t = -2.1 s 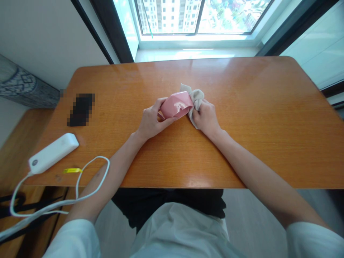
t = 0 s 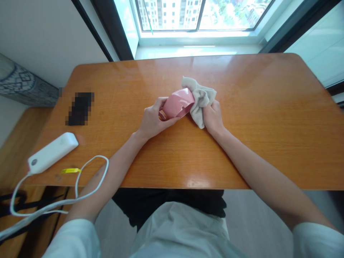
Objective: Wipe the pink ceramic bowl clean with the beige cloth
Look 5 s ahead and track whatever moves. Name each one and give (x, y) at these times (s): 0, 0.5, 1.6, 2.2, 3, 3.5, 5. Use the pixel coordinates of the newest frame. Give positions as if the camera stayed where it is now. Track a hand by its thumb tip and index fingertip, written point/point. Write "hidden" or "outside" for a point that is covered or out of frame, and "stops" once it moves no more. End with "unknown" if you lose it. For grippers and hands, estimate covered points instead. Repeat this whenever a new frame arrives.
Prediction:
pink ceramic bowl: (178, 104) (179, 106) hidden (173, 109) (174, 110) (175, 110) (168, 112)
beige cloth: (200, 100) (202, 99) (169, 113) (194, 99) (272, 78) hidden (174, 101)
left hand: (181, 120)/(171, 103) (183, 126)/(174, 103) (175, 115)/(172, 110) (181, 121)/(173, 97) (178, 119)/(171, 97) (178, 119)/(171, 97) (175, 118)/(168, 99)
right hand: (201, 94)/(198, 107) (203, 97)/(196, 105) (174, 125)/(162, 113) (195, 102)/(192, 111) (289, 80)/(278, 72) unknown

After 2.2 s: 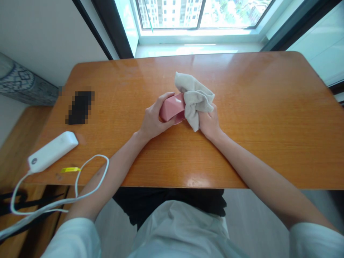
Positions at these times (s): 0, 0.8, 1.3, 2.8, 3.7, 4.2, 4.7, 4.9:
pink ceramic bowl: (174, 108) (175, 109) (175, 109) (168, 111) (168, 112) (171, 109) stops
beige cloth: (195, 98) (274, 77) hidden (174, 99) (174, 101) (179, 94) (186, 93) (183, 94)
left hand: (181, 119)/(174, 95) (178, 118)/(172, 96) (178, 118)/(171, 96) (176, 117)/(169, 98) (178, 118)/(169, 99) (179, 116)/(170, 95) (171, 109)/(169, 88) (166, 103)/(168, 90)
right hand: (196, 100)/(192, 110) (291, 79)/(279, 71) unknown

